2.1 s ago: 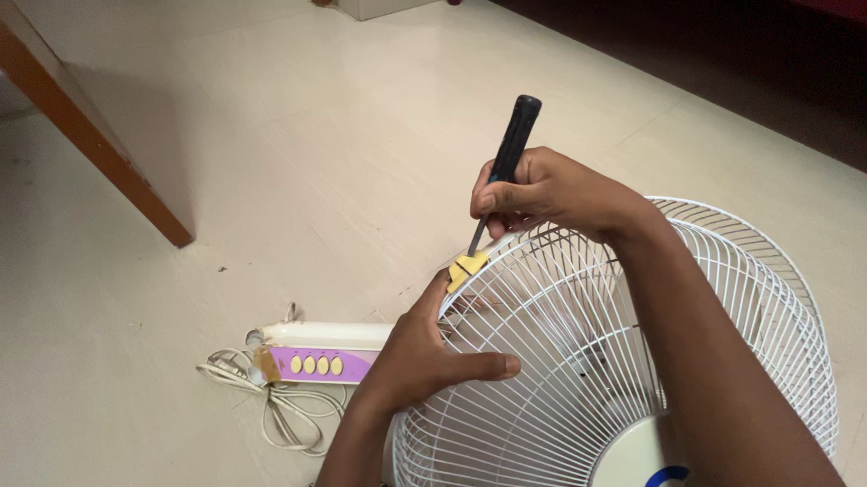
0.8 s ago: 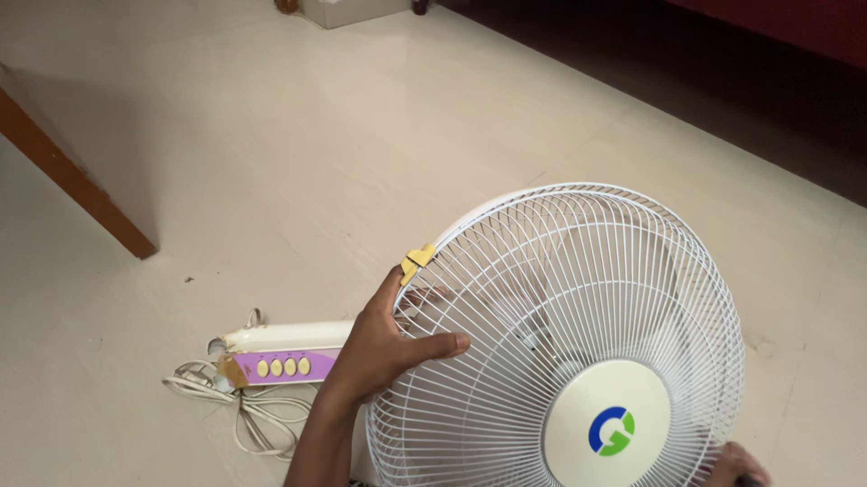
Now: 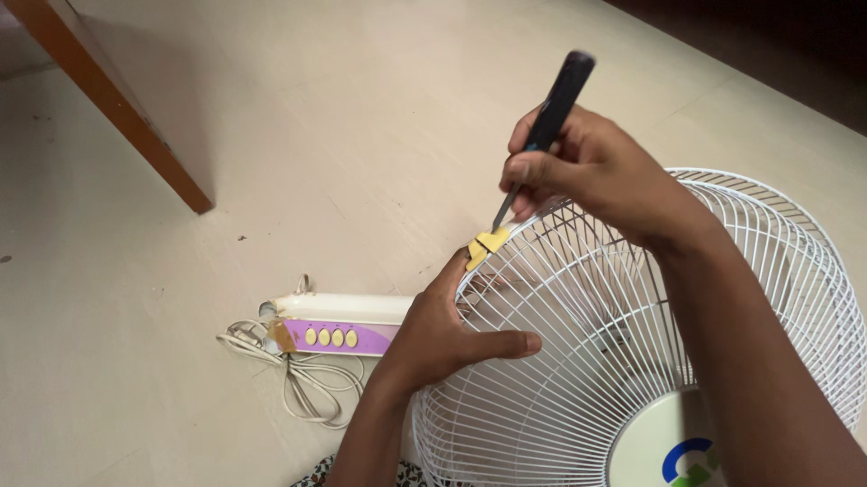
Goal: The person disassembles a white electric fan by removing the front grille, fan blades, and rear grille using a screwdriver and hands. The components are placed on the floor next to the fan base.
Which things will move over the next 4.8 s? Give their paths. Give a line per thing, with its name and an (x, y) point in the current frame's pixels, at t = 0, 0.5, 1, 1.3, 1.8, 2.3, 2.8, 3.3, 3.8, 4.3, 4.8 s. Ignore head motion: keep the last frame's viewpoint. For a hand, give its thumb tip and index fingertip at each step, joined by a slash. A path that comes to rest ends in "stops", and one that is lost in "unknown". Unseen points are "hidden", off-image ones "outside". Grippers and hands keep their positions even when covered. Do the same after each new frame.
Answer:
black-handled screwdriver: (545, 133) (530, 145) (529, 148) (526, 145) (532, 150) (528, 150) (534, 147) (545, 147) (543, 148) (534, 153) (535, 150)
white front fan grille with logo disc: (675, 446) (673, 437) (673, 441) (673, 450) (689, 459) (695, 446) (698, 463) (705, 468) (710, 482) (694, 471) (693, 466)
white electric fan with three blades: (630, 345) (626, 348) (627, 352) (624, 347) (638, 351) (633, 349) (643, 356) (648, 357) (649, 366) (638, 360) (635, 357)
left hand: (531, 348)/(500, 255) (530, 352)/(498, 252) (534, 357)/(497, 259) (532, 353)/(494, 254) (540, 352)/(497, 254) (532, 349)/(493, 257) (540, 350)/(503, 253) (549, 353)/(517, 258) (554, 360)/(520, 256) (547, 355)/(506, 256) (545, 356)/(499, 255)
right hand: (517, 157)/(515, 155) (508, 171)/(506, 168) (516, 173)/(507, 158) (507, 173)/(503, 156) (513, 170)/(516, 151) (505, 171)/(508, 155) (510, 168)/(513, 151) (516, 175)/(521, 161) (525, 175)/(520, 150) (532, 179)/(513, 148) (519, 178)/(516, 155)

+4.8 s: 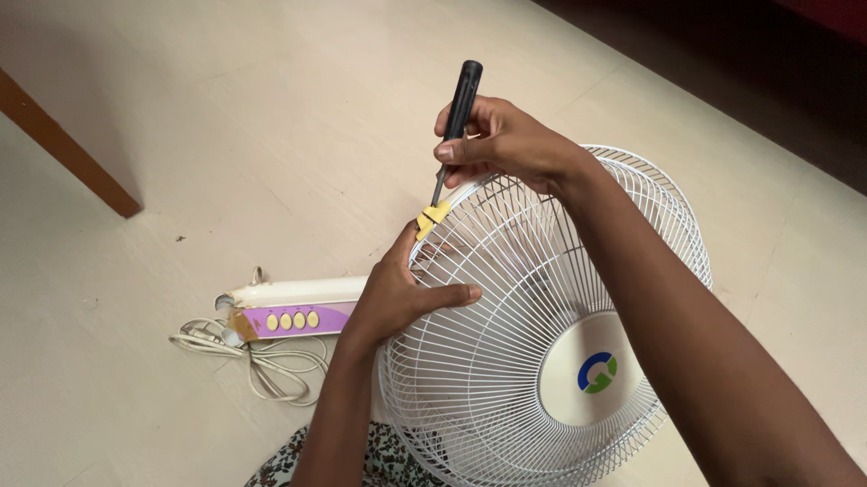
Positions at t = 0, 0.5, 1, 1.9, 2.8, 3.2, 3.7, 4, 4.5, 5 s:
black-handled screwdriver: (455, 127) (459, 126) (461, 123) (459, 132) (463, 135) (460, 131) (461, 140) (488, 132) (713, 343) (693, 317)
white front fan grille with logo disc: (588, 368) (594, 366) (600, 366) (611, 372) (617, 382) (602, 373) (599, 381) (612, 394) (586, 387) (577, 382)
white grille rim ring with yellow clip: (543, 325) (539, 323) (544, 322) (534, 321) (542, 330) (537, 325) (538, 332) (548, 339) (550, 350) (544, 345)
white electric fan with three blades: (545, 294) (549, 289) (555, 290) (563, 300) (572, 309) (556, 303) (560, 310) (577, 323) (555, 325) (550, 328)
left hand: (474, 300)/(433, 223) (474, 293)/(439, 219) (475, 293)/(439, 219) (474, 290)/(442, 221) (483, 291)/(455, 220) (475, 289)/(438, 216) (468, 293)/(434, 221) (474, 301)/(436, 221) (479, 303)/(425, 216) (425, 242)/(425, 218)
right hand: (443, 153)/(440, 132) (454, 151)/(441, 122) (443, 146)/(448, 123) (437, 155)/(442, 131) (443, 163)/(443, 144) (446, 166)/(438, 139) (451, 170)/(447, 145) (472, 148)/(477, 140) (673, 326)/(683, 317) (653, 317)/(675, 318)

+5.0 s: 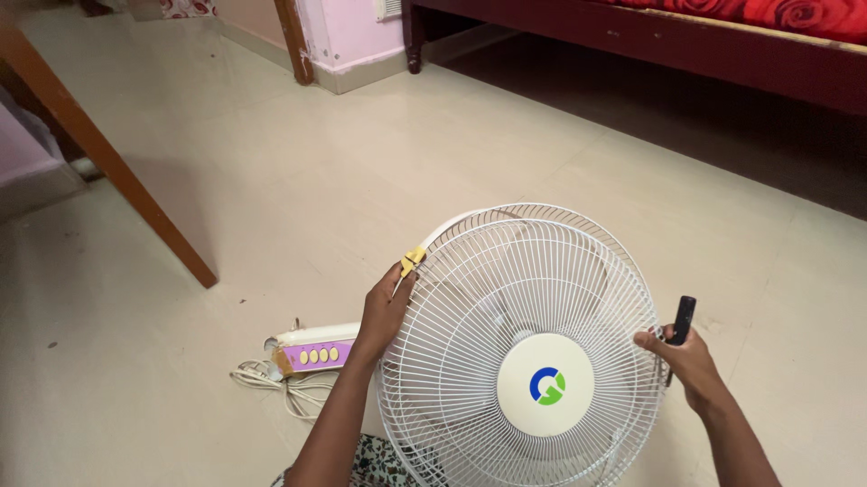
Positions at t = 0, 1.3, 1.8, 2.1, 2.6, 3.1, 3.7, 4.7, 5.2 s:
black-handled screwdriver: (677, 335) outside outside outside (734, 402) (609, 306) (606, 323) outside outside
white front fan grille with logo disc: (543, 381) (639, 424) (864, 401) (854, 360) (783, 348) (783, 333) stops
white grille rim ring with yellow clip: (518, 354) (502, 352) (491, 333) (481, 319) (452, 293) (472, 298) (471, 281) (866, 350) (807, 359)
white electric fan with three blades: (516, 337) (513, 337) (505, 320) (498, 301) (492, 282) (501, 279) (508, 288) stops
left hand: (413, 275)/(417, 260) (413, 267)/(410, 266) (400, 256)/(402, 256) (389, 251)/(387, 252) (381, 255)/(380, 253) (389, 271)/(383, 259) (386, 254)/(391, 230) (716, 245)/(710, 258) (660, 309)/(661, 303)
right hand: (640, 337)/(663, 339) outside outside (852, 367)/outside (745, 406)/(729, 396) (580, 323)/(602, 307) (579, 315)/(604, 325) outside outside

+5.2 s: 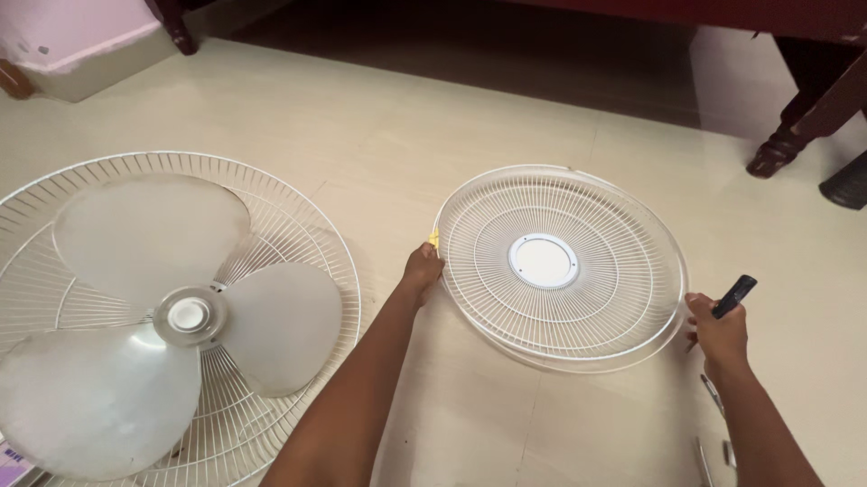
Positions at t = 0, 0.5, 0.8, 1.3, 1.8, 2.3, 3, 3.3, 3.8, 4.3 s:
black-handled screwdriver: (721, 307) (682, 360) (618, 412) (582, 418) stops
white grille rim ring with yellow clip: (561, 268) (534, 249) stops
white electric fan with three blades: (183, 319) (183, 319) (183, 319) (208, 285) (229, 297) (229, 319) (172, 335) (184, 330) stops
left hand: (444, 261)/(447, 253) (382, 271)/(386, 249) (198, 320)/(189, 294) (58, 389)/(47, 374) outside/(18, 369) outside/(6, 381) (205, 372)/(153, 310) (210, 357)/(164, 306) (214, 359)/(167, 304) (211, 359)/(158, 308)
right hand: (689, 297)/(694, 307) (676, 355)/(676, 361) (618, 412)/(634, 404) (497, 337)/(510, 315) (383, 280)/(378, 288) (388, 314)/(385, 319) (161, 344)/(213, 319) (170, 339)/(214, 328) (185, 353)/(226, 310) (189, 352)/(220, 314)

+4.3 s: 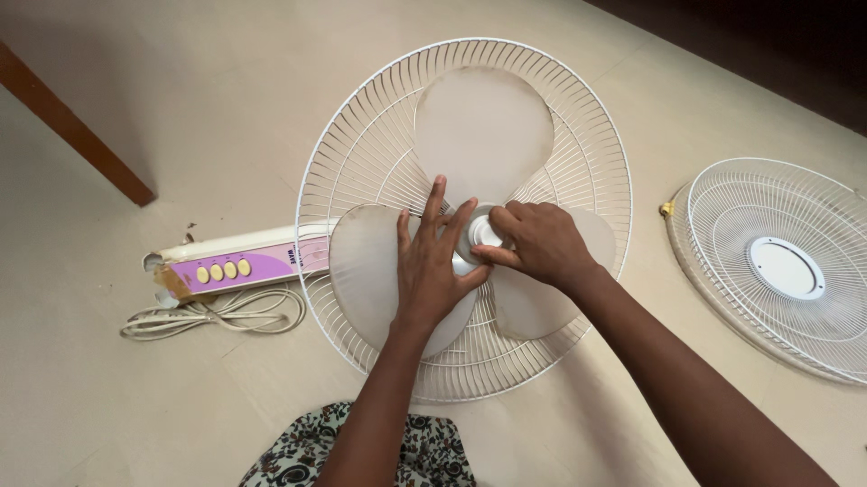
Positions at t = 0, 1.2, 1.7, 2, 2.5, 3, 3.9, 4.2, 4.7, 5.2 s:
white electric fan with three blades: (478, 235) (482, 221) (488, 224) (514, 236) (561, 279) (593, 277) stops
left hand: (492, 267)/(472, 203) (496, 255)/(469, 198) (338, 183)/(314, 164) (356, 194)/(357, 180) (516, 276)/(502, 206) (582, 309)/(598, 242) (571, 308)/(578, 232) (590, 301)/(581, 243) (598, 292)/(579, 254) (606, 296)/(568, 248)
right hand: (478, 253)/(505, 227) (467, 230)/(506, 217) (606, 270)/(597, 279) (626, 303)/(622, 295) (712, 337)/(712, 335) (566, 296)/(611, 281) (535, 334)/(616, 292) (527, 334)/(614, 293) (523, 337)/(601, 299) (531, 341)/(579, 310)

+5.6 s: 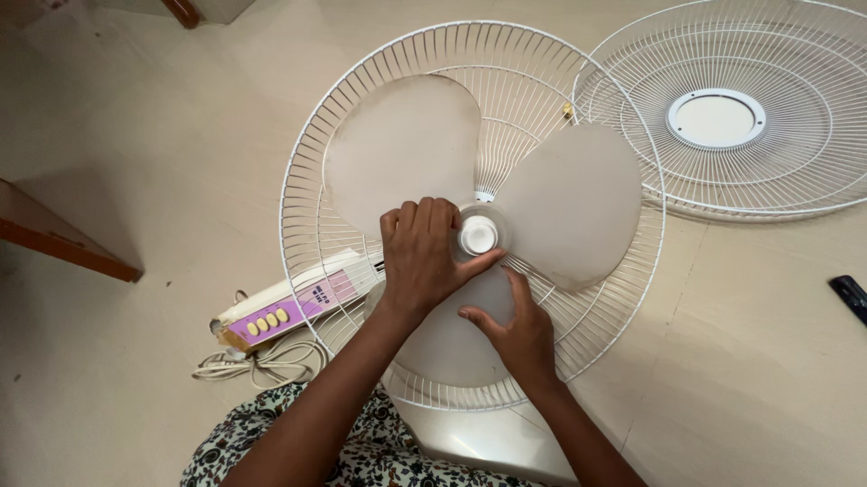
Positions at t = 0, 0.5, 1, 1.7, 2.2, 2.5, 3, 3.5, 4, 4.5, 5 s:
white electric fan with three blades: (477, 233) (476, 232) (475, 233) (479, 234) (480, 235) (483, 224) (480, 218) (487, 202) (490, 208) (495, 202) (494, 195)
left hand: (501, 253)/(453, 225) (496, 255)/(470, 220) (490, 259)/(475, 215) (498, 261)/(483, 217) (406, 202)/(360, 146) (394, 165)/(358, 124) (352, 147)/(333, 147) (360, 149)/(355, 106) (377, 166)/(347, 127) (378, 168)/(353, 124) (374, 171)/(344, 130)
right hand: (461, 314)/(504, 270) (459, 313)/(502, 271) (455, 315)/(496, 272) (466, 311)/(502, 277) (492, 278)/(532, 243) (467, 239)/(505, 213) (477, 227)/(507, 206) (484, 197)/(506, 187) (488, 203)/(515, 193) (496, 193)/(520, 189) (509, 173)/(526, 193)

